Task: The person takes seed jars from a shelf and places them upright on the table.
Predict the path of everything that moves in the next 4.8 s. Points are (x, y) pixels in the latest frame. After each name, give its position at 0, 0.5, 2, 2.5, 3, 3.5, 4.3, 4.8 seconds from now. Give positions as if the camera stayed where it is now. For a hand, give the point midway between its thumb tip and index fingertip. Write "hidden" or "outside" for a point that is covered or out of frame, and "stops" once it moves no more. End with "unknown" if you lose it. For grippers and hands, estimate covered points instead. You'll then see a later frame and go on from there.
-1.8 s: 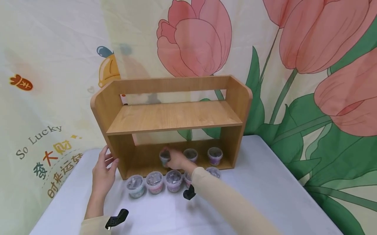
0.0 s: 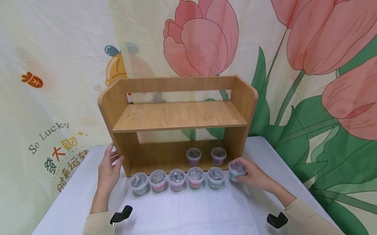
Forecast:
right hand: (233, 173) (232, 176) (223, 163) (204, 151) (195, 150) (190, 156) stops

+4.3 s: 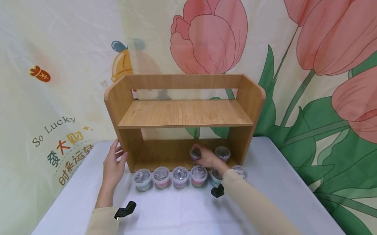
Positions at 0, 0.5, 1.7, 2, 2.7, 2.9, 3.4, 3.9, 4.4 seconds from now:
clear seed jar with purple label: (196, 153) (196, 154) (235, 150) (249, 152) (261, 166) (260, 169) (257, 174) stops
right hand: (192, 156) (192, 156) (230, 152) (244, 155) (256, 167) (255, 171) (252, 175) (252, 176) (232, 163)

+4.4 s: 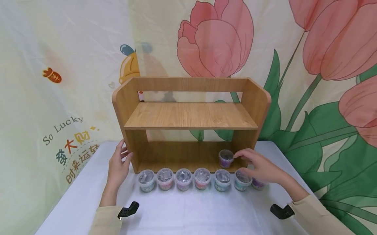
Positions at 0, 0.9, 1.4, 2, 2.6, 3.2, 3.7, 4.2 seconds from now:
clear seed jar with purple label: (226, 159) (225, 158) (224, 158) (244, 156) (275, 162) (285, 167) (282, 174) (280, 178)
right hand: (236, 166) (221, 160) (220, 158) (240, 157) (270, 163) (280, 168) (277, 174) (275, 179)

